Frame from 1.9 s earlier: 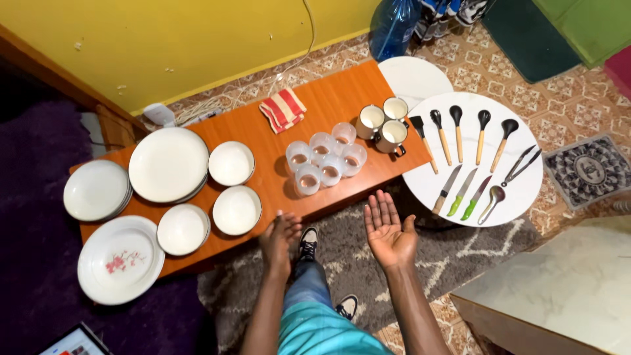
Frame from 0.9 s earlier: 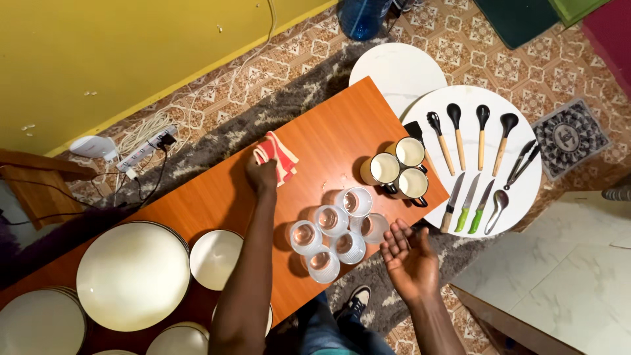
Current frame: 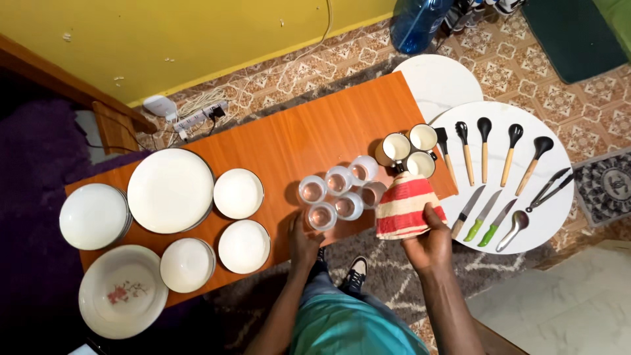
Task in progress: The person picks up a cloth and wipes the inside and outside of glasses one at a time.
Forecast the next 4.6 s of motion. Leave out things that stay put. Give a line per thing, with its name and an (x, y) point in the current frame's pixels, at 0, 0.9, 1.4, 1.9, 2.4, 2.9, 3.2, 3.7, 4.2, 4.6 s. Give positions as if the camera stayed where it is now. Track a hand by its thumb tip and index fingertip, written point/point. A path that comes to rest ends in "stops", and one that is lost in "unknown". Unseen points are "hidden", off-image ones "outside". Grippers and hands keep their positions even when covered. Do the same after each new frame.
red and cream striped cloth: (407, 207) hidden outside (333, 335) outside (345, 331) outside outside outside outside
clear ribbed drinking glass: (320, 217) (362, 285) (361, 269) (328, 265) (321, 269) (346, 269) (326, 258) (328, 252) (331, 276) (346, 280)
left hand: (323, 234)/(303, 210) (339, 263)/(352, 243) (335, 236)/(354, 218) (310, 233)/(326, 215) (301, 228)/(327, 217) (325, 242)/(344, 224) (311, 233)/(346, 234) (312, 231)/(345, 232) (320, 230)/(343, 221) (325, 232)/(350, 226)
right hand: (431, 205)/(417, 195) (369, 282)/(349, 252) (383, 248)/(367, 217) (372, 249)/(347, 227) (348, 262)/(340, 225) (382, 244)/(365, 216) (327, 307)/(312, 284) (331, 309)/(317, 281) (365, 262)/(347, 233) (359, 245)/(346, 224)

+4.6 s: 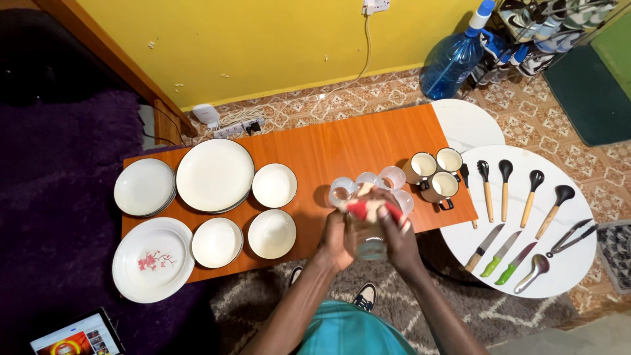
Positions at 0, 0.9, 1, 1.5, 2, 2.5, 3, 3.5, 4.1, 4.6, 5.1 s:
red and cream striped cloth: (373, 209) (384, 211) (366, 221) (391, 200) (382, 223) (401, 215) (355, 220) (379, 204) (368, 202) (377, 198) (357, 219)
clear ribbed drinking glass: (371, 235) (360, 221) (353, 221) (371, 221) (348, 186) (359, 196) (350, 195) (351, 211) (353, 224) (355, 219) (356, 237)
left hand: (353, 201)/(375, 201) (352, 196)/(370, 196) (345, 194)/(365, 201) (353, 196)/(372, 195) (361, 193)/(324, 164) (382, 210)/(354, 170) (326, 186)/(356, 190) (335, 190)/(358, 189) (336, 204)/(357, 203) (347, 197)/(364, 193) (347, 210)/(360, 214)
right hand: (384, 209)/(373, 195) (378, 219)/(375, 222) (362, 236)/(372, 206) (399, 203)/(391, 194) (386, 223)/(372, 211) (405, 215)/(395, 203) (359, 257)/(343, 217) (375, 213)/(373, 202) (365, 206)/(365, 181) (378, 197)/(363, 191) (355, 225)/(347, 210)

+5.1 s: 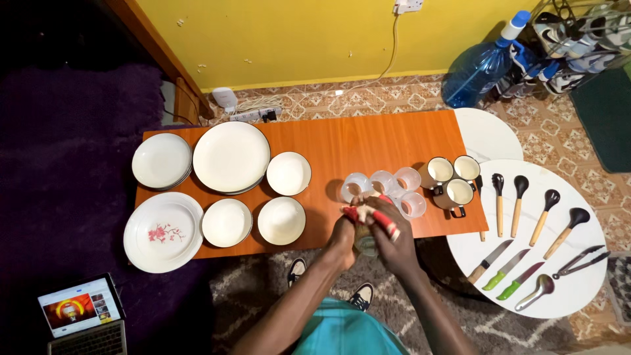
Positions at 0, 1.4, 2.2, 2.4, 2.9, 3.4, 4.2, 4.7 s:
red and cream striped cloth: (372, 216) (409, 249) (394, 202) (388, 193) (387, 195) (400, 205) (423, 208) (417, 224)
clear ribbed drinking glass: (366, 235) (400, 222) (303, 129) stops
clear ribbed drinking glass: (355, 188) (355, 188) (355, 188) (355, 188) (355, 188) (355, 188) (346, 197) (379, 215)
left hand: (360, 207)/(372, 213) (422, 244)/(393, 199) (314, 142)/(294, 114) (310, 138)/(294, 110) (311, 139)/(284, 107) (346, 208)/(340, 165) (350, 195)/(335, 178) (355, 190)/(393, 196)
right hand: (369, 222)/(363, 206) (413, 227)/(398, 224) (412, 191)/(399, 187) (407, 182)/(396, 178) (406, 183)/(395, 179) (421, 195)/(413, 189) (442, 195)/(430, 186) (416, 243)/(411, 214)

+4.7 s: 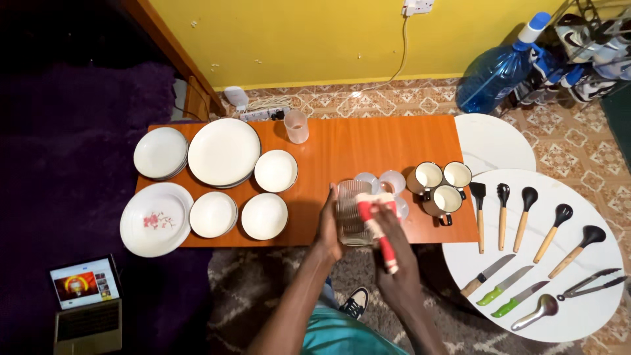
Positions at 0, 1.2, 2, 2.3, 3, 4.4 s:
red and cream striped cloth: (378, 222) (319, 235) (321, 233) (359, 199) (340, 208) (315, 228)
clear ribbed drinking glass: (353, 212) (327, 205) (331, 209) (345, 222) (335, 230) (331, 202)
left hand: (329, 185)/(370, 194) (308, 184)/(348, 204) (313, 191)/(348, 205) (321, 197)/(351, 201) (331, 204)/(347, 201) (311, 197)/(337, 204)
right hand: (375, 241)/(373, 212) (319, 260)/(307, 246) (310, 256)/(309, 239) (363, 192)/(352, 181) (344, 202)/(339, 189) (305, 251)/(300, 235)

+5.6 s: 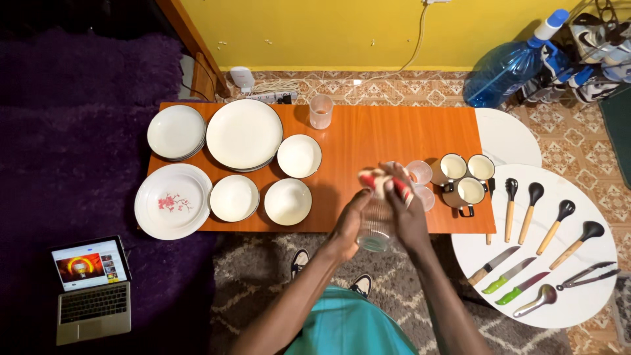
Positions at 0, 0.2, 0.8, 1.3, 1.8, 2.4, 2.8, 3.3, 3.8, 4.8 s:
red and cream striped cloth: (385, 185) (408, 178) (365, 216) (371, 221) (387, 186) (372, 200) (396, 191) (369, 197) (362, 202) (371, 197)
clear ribbed drinking glass: (376, 220) (384, 213) (368, 204) (362, 206) (375, 213) (367, 202) (371, 204) (365, 207) (358, 202) (342, 174)
left hand: (365, 194)/(381, 197) (362, 192)/(380, 186) (351, 189)/(371, 195) (347, 188)/(366, 195) (362, 187)/(385, 192) (350, 184)/(369, 189) (353, 177)/(379, 178) (351, 188)/(373, 189) (339, 188)/(360, 188) (320, 172)/(350, 166)
right hand: (390, 182)/(384, 166) (415, 176)/(399, 165) (362, 225)/(355, 208) (376, 222)/(373, 201) (395, 180)/(379, 169) (368, 207)/(364, 186) (400, 185)/(388, 166) (366, 202)/(362, 180) (360, 223)/(351, 194) (365, 222)/(365, 188)

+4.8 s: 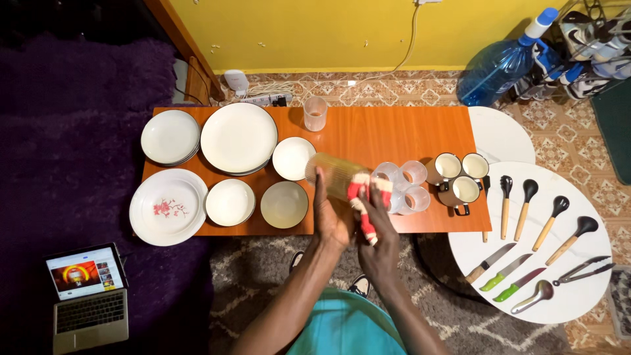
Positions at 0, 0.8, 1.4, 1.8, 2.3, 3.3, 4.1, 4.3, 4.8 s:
red and cream striped cloth: (367, 199) (393, 191) (382, 207) (408, 215) (392, 186) (343, 197) (350, 188) (351, 181) (362, 186)
clear ribbed drinking glass: (337, 177) (349, 180) (350, 191) (351, 192) (355, 198) (352, 208) (360, 197) (357, 194) (367, 195)
left hand: (316, 175)/(346, 168) (335, 176)/(357, 170) (325, 177)/(359, 176) (337, 187)/(353, 179) (339, 178)/(350, 181) (333, 157)/(350, 187) (350, 150)/(363, 169) (350, 143)/(362, 167) (342, 146)/(363, 160)
right hand: (362, 224)/(361, 190) (386, 203)/(388, 188) (381, 206)/(374, 207) (431, 205)/(423, 196) (378, 207)/(382, 194) (343, 235)/(334, 210) (342, 230)/(349, 201) (350, 231)/(349, 204) (360, 228)/(351, 194)

